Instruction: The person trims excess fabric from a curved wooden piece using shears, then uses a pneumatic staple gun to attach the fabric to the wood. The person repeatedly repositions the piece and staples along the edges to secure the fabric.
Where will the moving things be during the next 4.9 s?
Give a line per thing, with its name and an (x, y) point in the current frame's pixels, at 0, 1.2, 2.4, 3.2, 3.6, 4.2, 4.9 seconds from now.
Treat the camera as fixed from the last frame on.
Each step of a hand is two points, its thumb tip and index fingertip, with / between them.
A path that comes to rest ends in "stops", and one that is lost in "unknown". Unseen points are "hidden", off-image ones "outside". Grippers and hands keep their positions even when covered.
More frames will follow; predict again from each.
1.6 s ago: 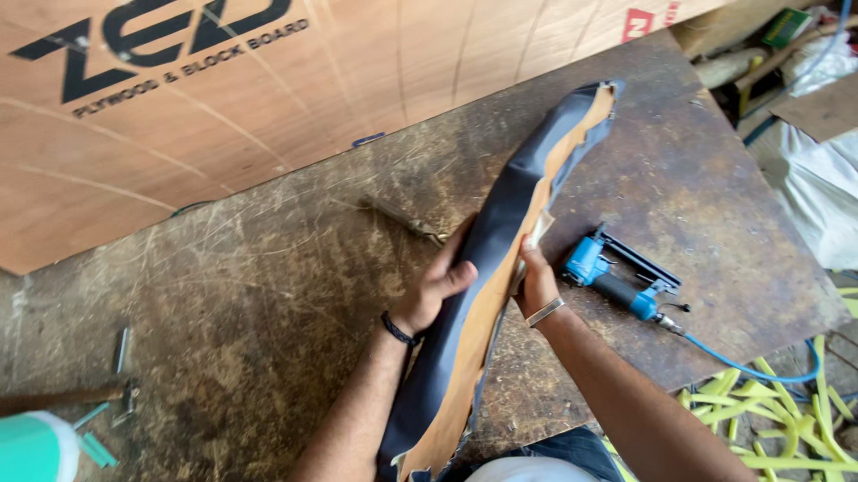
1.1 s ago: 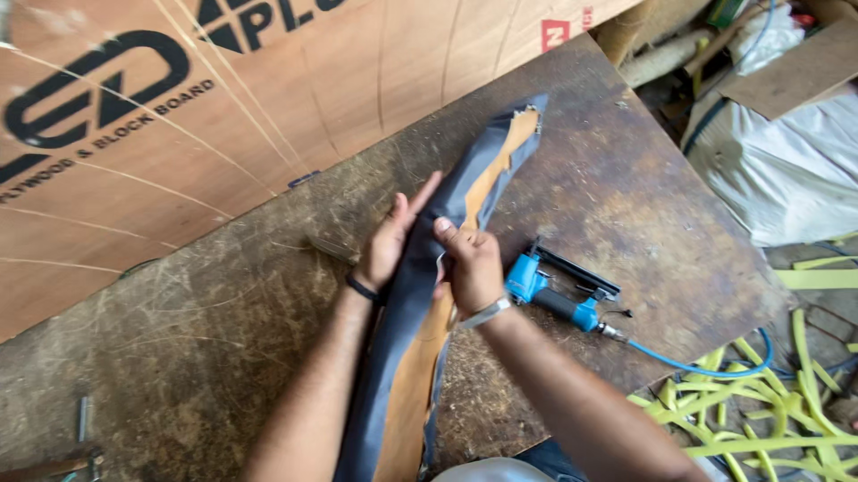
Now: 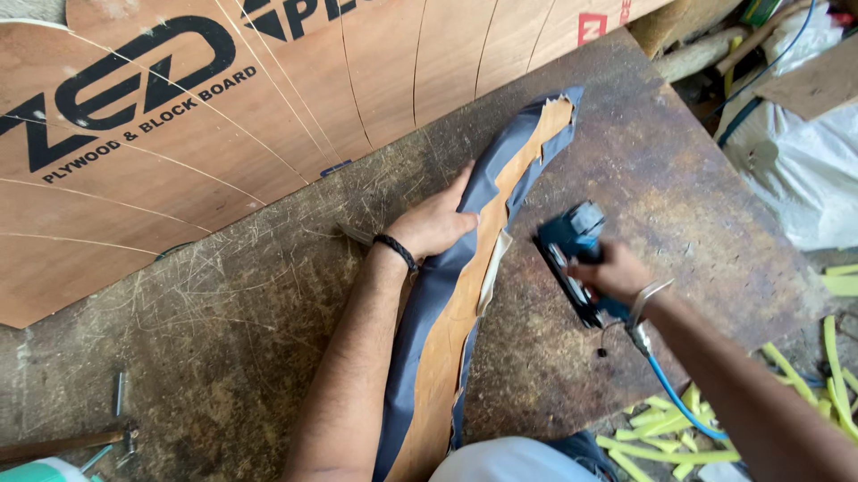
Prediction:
curved wooden piece with dark fabric: (463, 274) (453, 305) (447, 319) (454, 314) (435, 302) (435, 297) (437, 280)
blue pneumatic staple gun: (579, 261) (523, 282) (498, 307) (475, 310) (455, 329) (460, 345) (479, 327)
left hand: (471, 223)/(465, 160) (449, 255)/(442, 205) (384, 281)/(422, 237) (438, 312)/(416, 241) (359, 339)/(395, 290) (414, 349)/(389, 291) (412, 359)/(391, 296)
right hand: (569, 274)/(582, 268) (531, 308)/(535, 293) (515, 328)/(525, 309) (502, 328)/(515, 312) (491, 356)/(510, 348) (498, 365)/(516, 345) (511, 349)/(536, 335)

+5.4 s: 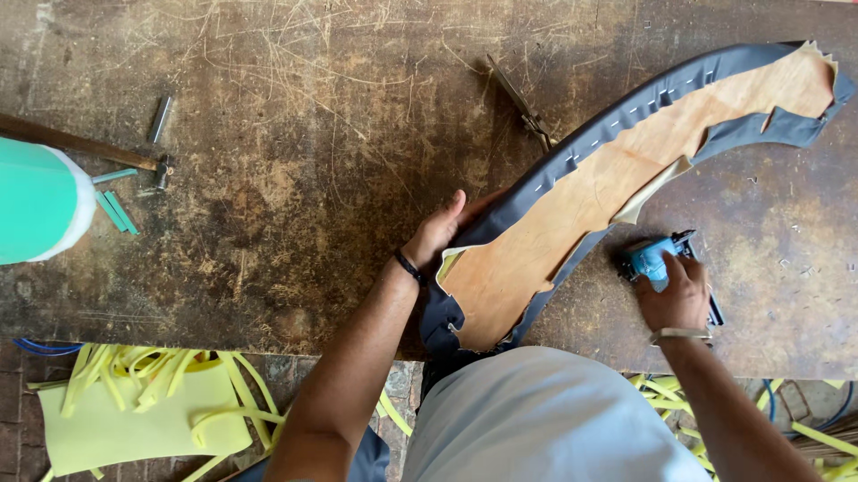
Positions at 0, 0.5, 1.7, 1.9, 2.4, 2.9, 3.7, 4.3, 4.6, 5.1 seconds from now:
curved wooden piece with dark fabric: (610, 174) (614, 167) (607, 165) (604, 160) (614, 165) (651, 167) (647, 148) (630, 168) (602, 177) (591, 175)
blue pneumatic staple gun: (664, 268) (654, 270) (670, 259) (643, 267) (546, 269) (602, 259) (616, 218) (579, 267) (552, 284) (521, 272)
left hand: (460, 193)/(501, 201) (448, 186)/(505, 195) (496, 253)/(488, 200) (493, 248)/(478, 205) (499, 271)/(488, 211) (531, 194)/(548, 176) (545, 223)/(545, 154) (462, 232)/(496, 229) (466, 256)/(475, 228) (479, 276)/(464, 229)
right hand: (632, 277)/(654, 256) (461, 236)/(465, 270) (649, 291)/(694, 262) (631, 301)/(658, 263) (547, 310)/(564, 301) (587, 291)/(602, 287) (596, 260)/(607, 252) (558, 306)/(578, 306) (550, 318)/(558, 302) (526, 312)/(538, 298)

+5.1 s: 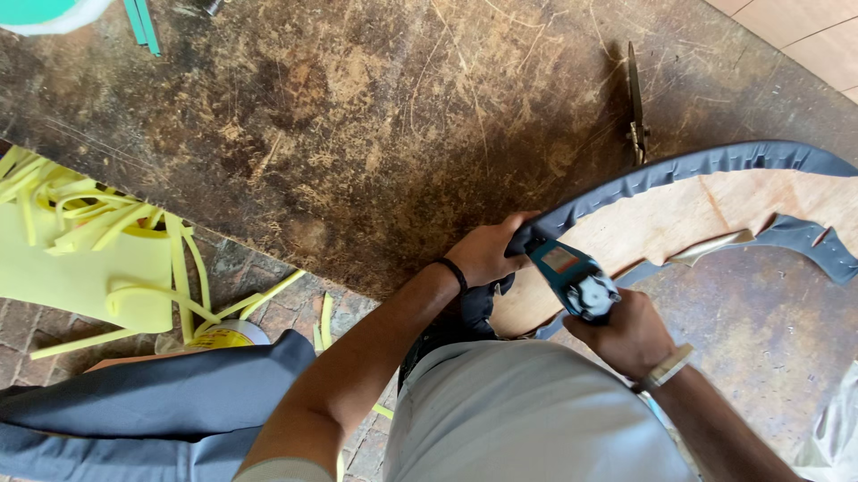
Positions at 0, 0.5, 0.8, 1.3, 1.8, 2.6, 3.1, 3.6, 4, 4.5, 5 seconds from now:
curved wooden piece with dark fabric: (670, 214) (662, 199) (653, 187) (736, 176) (736, 176) (736, 176) (736, 176) (736, 176) (736, 176) (736, 176) (678, 190)
blue pneumatic staple gun: (572, 281) (575, 270) (631, 274) (711, 260) (693, 242) (642, 237) (641, 206) (685, 252) (748, 261) (702, 262) (645, 233)
silver strip of staples: outside outside outside outside outside outside (662, 65) hidden hidden hidden hidden
left hand: (531, 268)/(533, 213) (504, 240)/(514, 222) (491, 242)/(480, 208) (635, 279)/(672, 205) (638, 258)/(637, 202) outside (602, 132)/(593, 97) (654, 233)/(664, 227) (594, 211)/(602, 227) (616, 225)/(634, 269) (502, 223)/(512, 228)
right hand: (574, 324)/(587, 315) (567, 320)/(584, 320) (604, 293)/(609, 269) (701, 283)/(676, 246) (691, 255)/(671, 226) (665, 241)/(651, 226) (673, 218)/(658, 193) (721, 269)/(714, 238) (758, 273)/(745, 245) (711, 278)/(678, 245) (616, 263)/(644, 224)

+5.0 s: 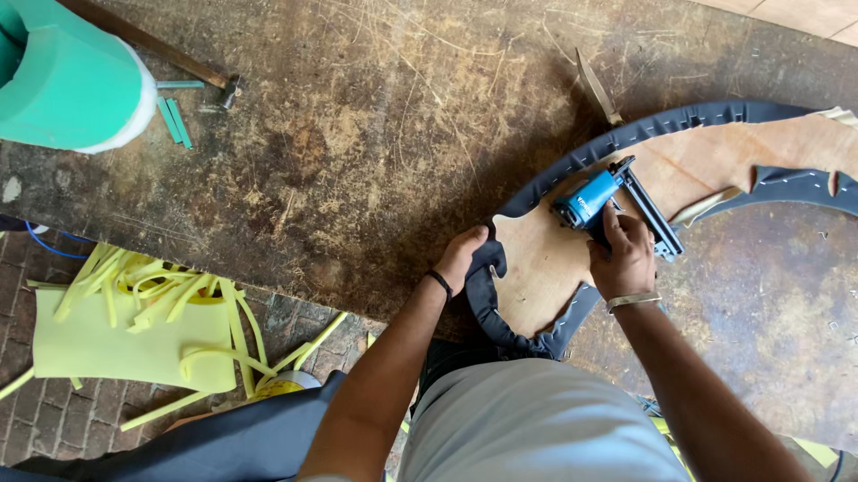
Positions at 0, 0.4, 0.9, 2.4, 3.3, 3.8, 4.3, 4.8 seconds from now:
curved wooden piece with dark fabric: (657, 167) (648, 170) (646, 174) (641, 193) (636, 186) (667, 190) (699, 170) (717, 185)
blue pneumatic staple gun: (614, 212) (616, 226) (616, 226) (570, 246) (607, 254) (721, 303) (693, 320) (651, 313)
left hand: (485, 231)/(499, 235) (493, 244)/(501, 236) (502, 256)/(501, 236) (524, 260)/(506, 234) (522, 258)/(505, 229) (588, 198)/(571, 182) (649, 180)/(612, 155) (797, 231)/(782, 156)
right hand: (594, 245)/(606, 203) (488, 211)/(503, 244) (503, 246)/(519, 263) (568, 272)/(581, 272) (592, 283)/(609, 283) (704, 327)/(748, 298) (674, 340)/(709, 312) outside/(823, 222)

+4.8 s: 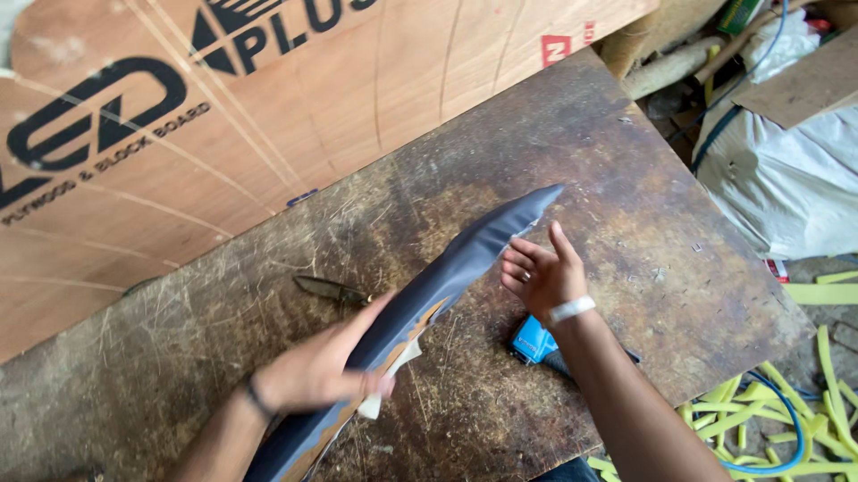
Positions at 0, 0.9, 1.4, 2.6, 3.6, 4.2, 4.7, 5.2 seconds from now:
curved wooden piece with dark fabric: (402, 315) (437, 223) (429, 258) (424, 275) (429, 274) (427, 276) (430, 279) (420, 281)
blue pneumatic staple gun: (539, 341) (539, 341) (539, 341) (573, 233) (528, 261) (526, 273) (533, 267) (577, 227)
left hand: (381, 379)/(386, 293) (521, 170)/(529, 161) (516, 200)/(530, 171) (524, 211)/(547, 171) (500, 230)/(503, 184) (486, 156)/(488, 171) (516, 206)/(527, 181) (501, 216)/(526, 181)
right hand: (557, 226)/(512, 243) (521, 188)/(505, 205) (524, 203)/(507, 220) (578, 224)/(583, 230) (532, 272)/(529, 261) (531, 284)/(528, 272) (532, 275)/(532, 257) (566, 234)/(567, 229)

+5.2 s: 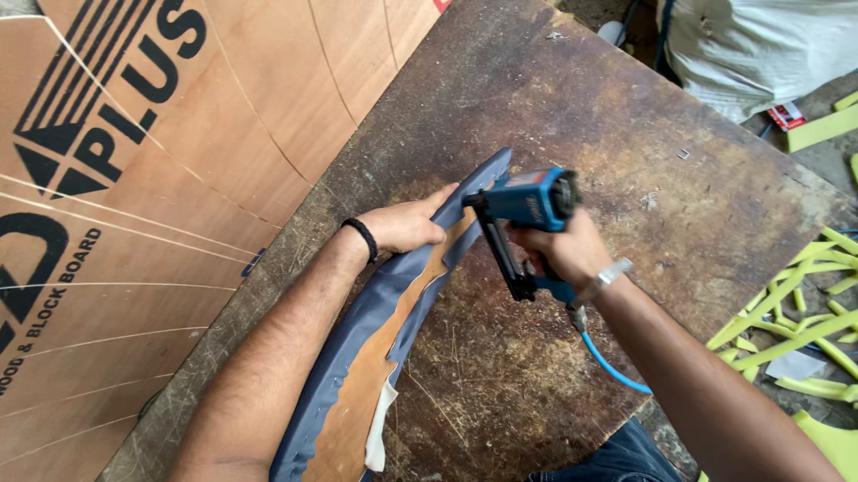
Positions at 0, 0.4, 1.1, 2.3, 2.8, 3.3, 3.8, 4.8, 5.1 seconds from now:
curved wooden piece with dark fabric: (369, 341) (372, 339) (361, 354) (379, 374) (384, 374) (400, 397) (402, 393) (419, 411) (420, 427)
blue pneumatic staple gun: (527, 221) (518, 221) (458, 325) (482, 294) (550, 264) (566, 291) (566, 291) (560, 317) (471, 377)
left hand: (435, 237)/(456, 181) (438, 239)/(453, 175) (373, 254)/(407, 225) (416, 291)/(427, 201) (369, 346)/(381, 268) (396, 331)/(406, 298) (369, 353)/(401, 324) (419, 369)/(412, 313) (426, 367)/(418, 311)
right hand: (512, 239)/(514, 231) (507, 244)/(512, 240) (453, 346)/(450, 307) (477, 305)/(473, 291) (552, 286)/(569, 247) (400, 366)/(407, 383) (396, 371)/(410, 392) (563, 330)/(576, 316) (506, 386)/(520, 388)

